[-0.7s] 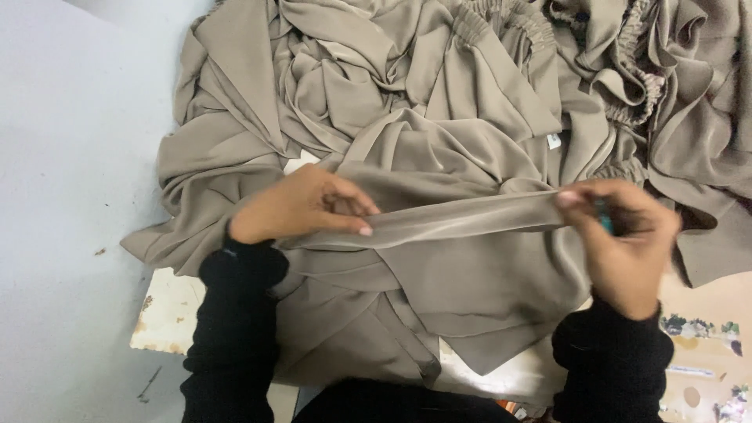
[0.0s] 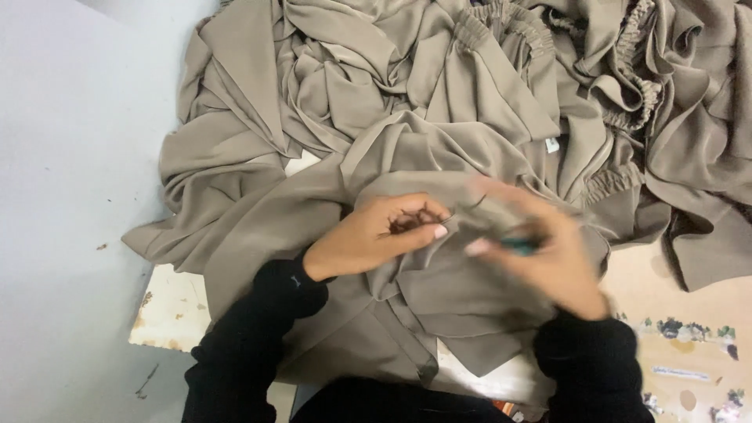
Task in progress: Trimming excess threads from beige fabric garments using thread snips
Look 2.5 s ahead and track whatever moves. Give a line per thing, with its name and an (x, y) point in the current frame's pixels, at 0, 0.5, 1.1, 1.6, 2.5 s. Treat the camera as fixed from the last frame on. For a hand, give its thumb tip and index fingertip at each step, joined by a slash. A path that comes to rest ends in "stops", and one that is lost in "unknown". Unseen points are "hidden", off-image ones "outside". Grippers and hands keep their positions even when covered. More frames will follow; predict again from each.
beige fabric garment: (447, 241) (428, 217) (407, 158) (383, 170) (395, 200)
teal thread snips: (518, 244) (492, 267) (622, 142) (427, 194) (540, 253)
left hand: (435, 233)/(448, 235) (374, 146)/(408, 146) (113, 97)/(122, 61) (172, 108)/(183, 76) (91, 148)/(117, 111)
right hand: (496, 225)/(496, 180) (449, 252)/(504, 203) (614, 131)/(648, 98) (400, 191)/(404, 153) (508, 238)/(498, 234)

